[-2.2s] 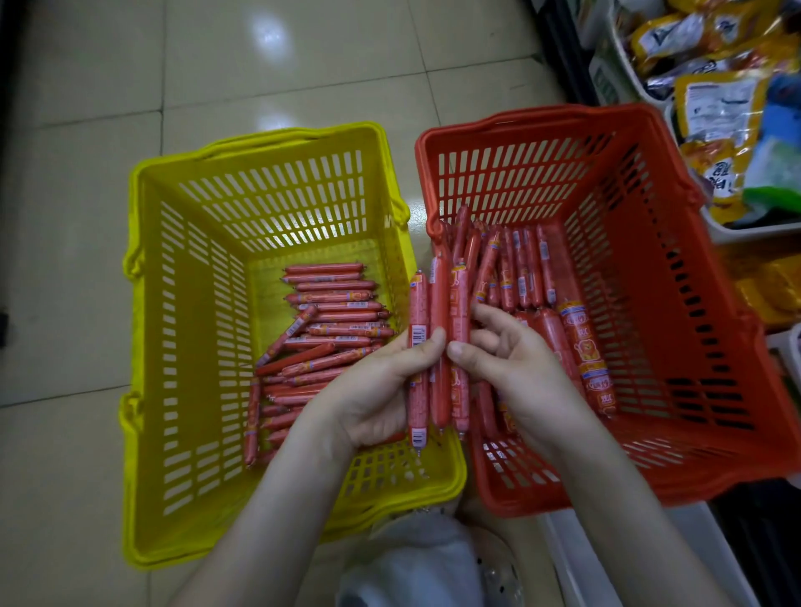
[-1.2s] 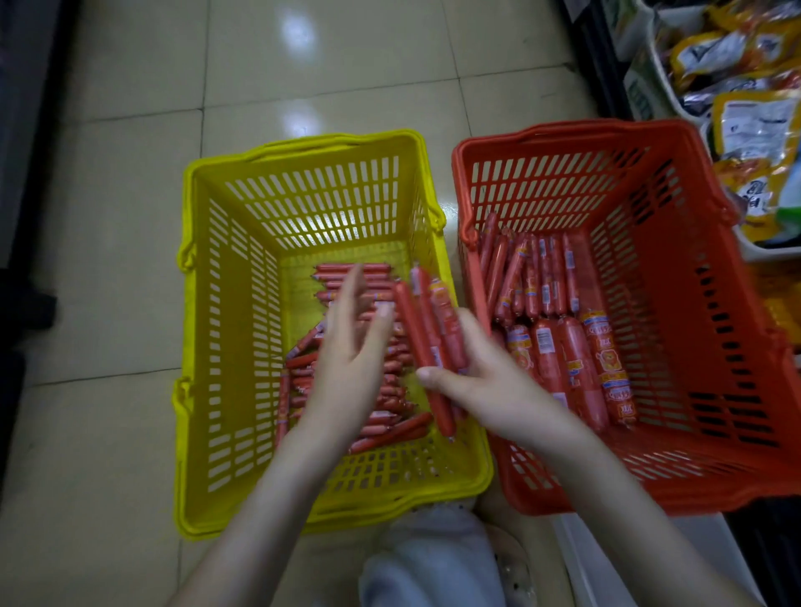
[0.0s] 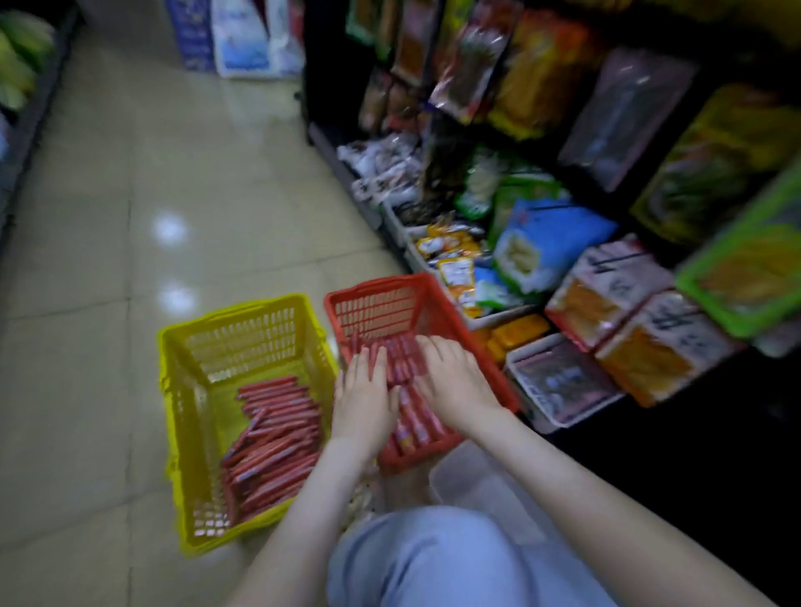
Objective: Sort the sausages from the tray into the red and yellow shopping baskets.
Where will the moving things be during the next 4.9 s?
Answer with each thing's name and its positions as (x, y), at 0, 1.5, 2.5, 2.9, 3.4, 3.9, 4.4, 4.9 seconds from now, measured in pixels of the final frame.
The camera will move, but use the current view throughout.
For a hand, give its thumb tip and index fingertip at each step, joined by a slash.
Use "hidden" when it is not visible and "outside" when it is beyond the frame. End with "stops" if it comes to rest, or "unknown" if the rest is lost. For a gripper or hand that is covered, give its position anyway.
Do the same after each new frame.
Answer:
handful of red sausages: (466, 350) outside outside outside outside outside (726, 578) outside
left hand: (398, 380)/(379, 340) outside outside outside outside outside (751, 586)/(720, 555) outside
right hand: (415, 371)/(419, 328) outside outside outside outside outside (766, 517)/(740, 482) (786, 562)/(754, 560)

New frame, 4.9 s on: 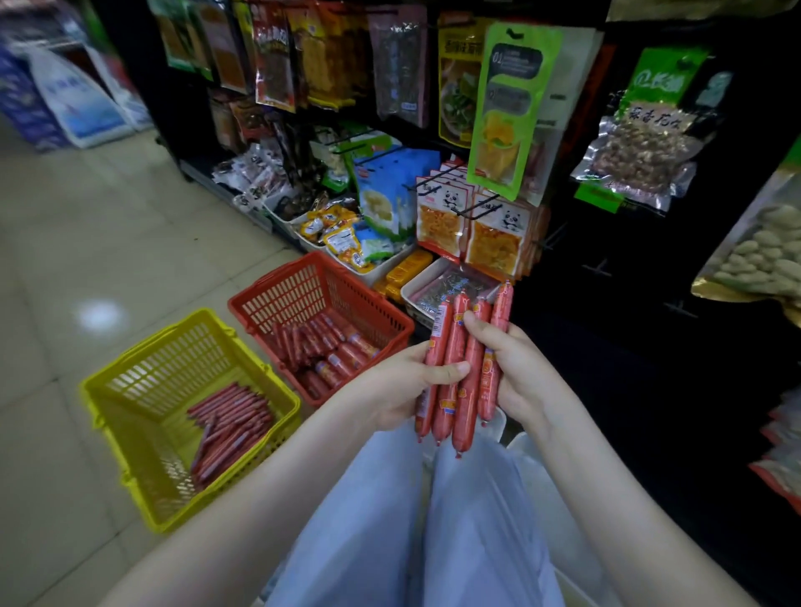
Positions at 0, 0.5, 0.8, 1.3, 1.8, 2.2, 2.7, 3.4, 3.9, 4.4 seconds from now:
handful of red sausages: (462, 367) (257, 376) (185, 376) (154, 357) (178, 373) (130, 432) (160, 424) (281, 322) (277, 331) hidden
left hand: (465, 370)/(474, 356) (273, 385)/(279, 356) (190, 375)/(202, 357) (175, 355)/(159, 346) (184, 370)/(173, 366) (147, 427)/(137, 420) (180, 426)/(165, 415) (264, 340)/(249, 330) (269, 345)/(259, 336) (249, 331)/(246, 331)
right hand: (457, 316)/(443, 324) (237, 319)/(228, 337) (158, 336)/(155, 353) (105, 328)/(139, 334) (180, 363)/(175, 363) (214, 431)/(199, 429) (220, 419)/(203, 418) (289, 345)/(287, 319) (284, 348)/(285, 328) (297, 321)/(294, 302)

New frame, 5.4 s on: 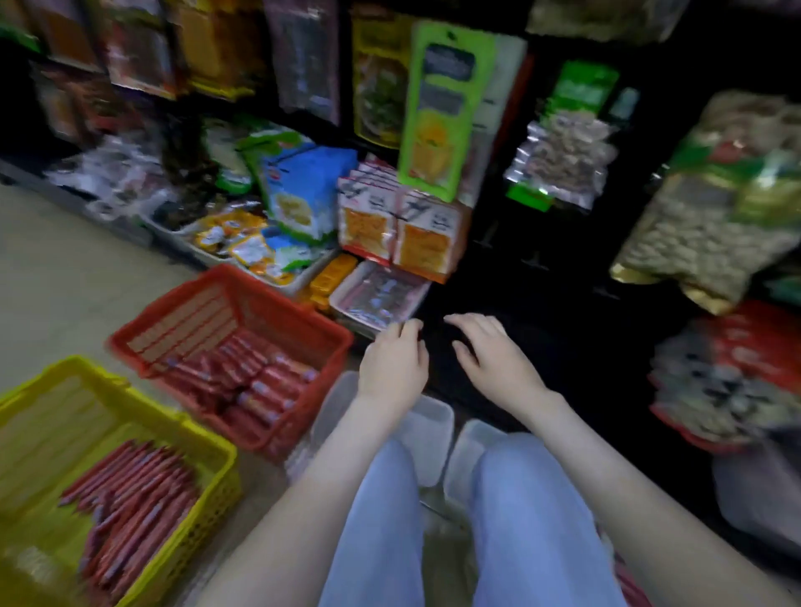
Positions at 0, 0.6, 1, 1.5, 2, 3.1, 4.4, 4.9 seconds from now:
thin pink sausage with yellow label: hidden hidden hidden hidden (637, 519) (670, 513) (480, 318) (270, 334)
thin dark red sausage: hidden outside outside outside outside (743, 588) (503, 323) (301, 336)
medium red sausage with label: hidden hidden (713, 603) (713, 603) (713, 603) (757, 595) (541, 322) (368, 342)
left hand: (425, 344)/(424, 327) (639, 519)/(640, 494) (624, 574)/(618, 565) (629, 569)/(620, 550) (649, 540)/(649, 536) (672, 528)/(677, 524) (485, 353)/(497, 339) (306, 364)/(303, 342)
right hand: (466, 346)/(457, 320) outside/(724, 583) outside/(640, 593) (649, 606)/(644, 583) (674, 551)/(677, 552) outside/(753, 594) (507, 332)/(502, 307) (339, 312)/(329, 305)

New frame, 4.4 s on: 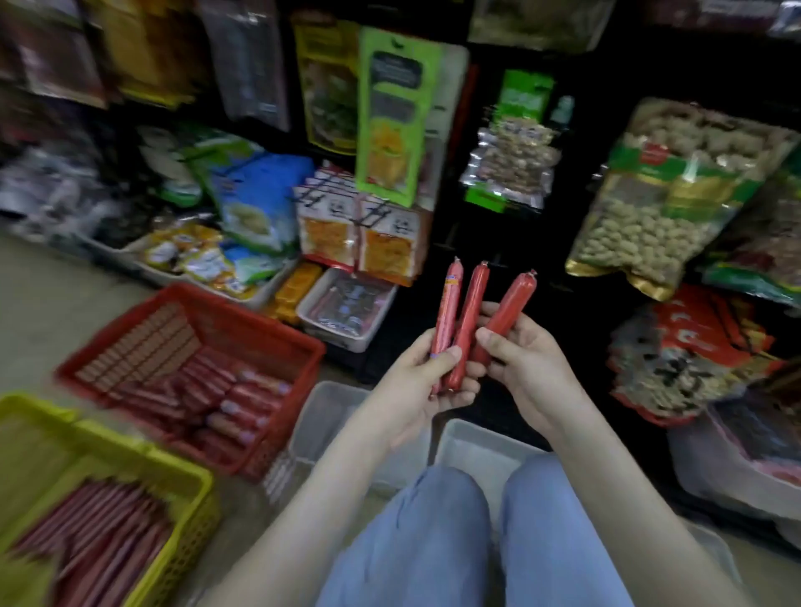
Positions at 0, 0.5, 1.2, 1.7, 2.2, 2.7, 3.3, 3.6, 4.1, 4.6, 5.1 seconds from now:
thin pink sausage with yellow label: (446, 319) (235, 356) (63, 419) (53, 473) (36, 481) (106, 543) hidden hidden hidden hidden hidden
thin dark red sausage: (468, 323) (269, 354) (84, 408) (66, 456) (49, 464) (121, 545) hidden hidden hidden hidden hidden
medium red sausage with label: (503, 319) (338, 354) (226, 377) (176, 404) (163, 386) (170, 388) hidden hidden hidden hidden hidden
left hand: (454, 353)/(464, 339) (276, 384)/(271, 362) (100, 425)/(93, 422) (80, 467)/(75, 467) (74, 469)/(62, 465) (132, 601)/(101, 556) (132, 539)/(100, 527) (152, 446)/(129, 437) (452, 391)/(446, 383) (605, 528)/(606, 490) (603, 550)/(600, 502)
right hand: (472, 331)/(466, 307) (306, 328)/(295, 321) (216, 386)/(204, 375) (170, 413)/(165, 400) (165, 400)/(166, 382) (173, 408)/(180, 380) (174, 403)/(190, 382) (211, 386)/(204, 368) (498, 393)/(491, 375) (635, 542)/(633, 518) (622, 596)/(611, 562)

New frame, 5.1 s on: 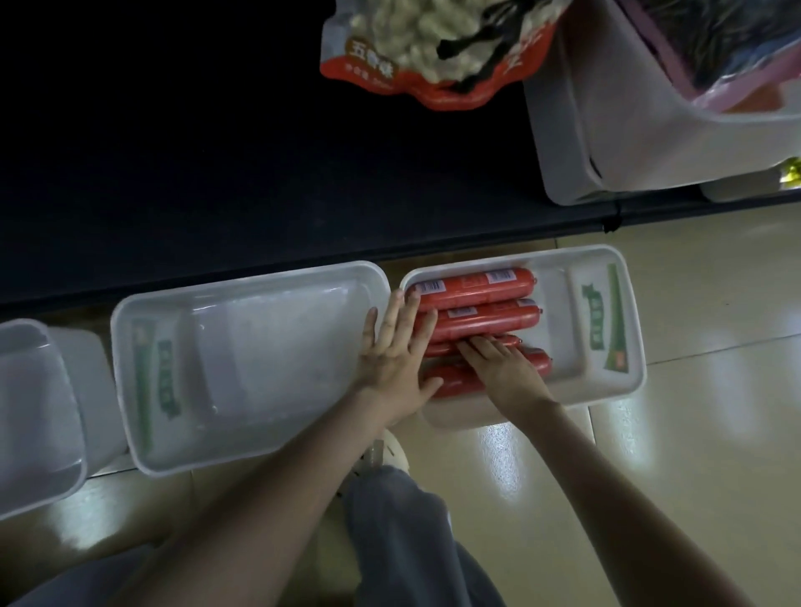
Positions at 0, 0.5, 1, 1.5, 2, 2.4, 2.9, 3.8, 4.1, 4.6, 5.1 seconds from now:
medium red sausage: (473, 345) (460, 369) (437, 367) hidden hidden outside outside outside outside hidden hidden
left hand: (443, 372)/(428, 302) (444, 374)/(429, 301) (405, 385)/(419, 327) unknown
right hand: (487, 391)/(470, 355) (474, 375)/(477, 352) (452, 406)/(441, 366) unknown

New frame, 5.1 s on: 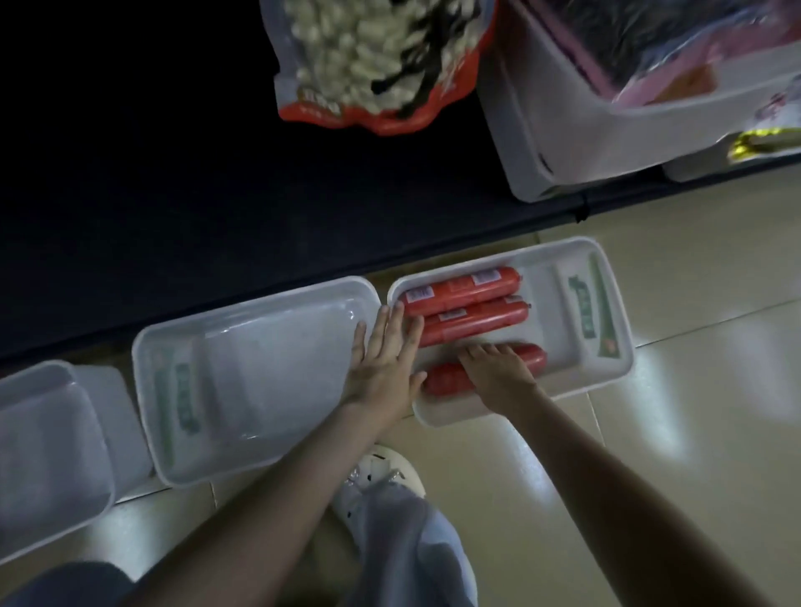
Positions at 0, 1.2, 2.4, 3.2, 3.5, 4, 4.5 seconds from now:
thick red sausage: (483, 369) (359, 372) (338, 349) (204, 346) hidden hidden hidden
thick red sausage: (469, 322) (468, 327) (368, 330) (246, 326) hidden hidden hidden
thick red sausage: (459, 290) (459, 290) (455, 289) (390, 305) hidden hidden hidden
left hand: (423, 362)/(413, 305) (383, 360)/(370, 347) (367, 345)/(362, 313) (248, 349)/(236, 285) unknown
right hand: (471, 364)/(456, 336) (469, 354)/(457, 314) (433, 320)/(428, 290) (329, 345)/(358, 285) unknown

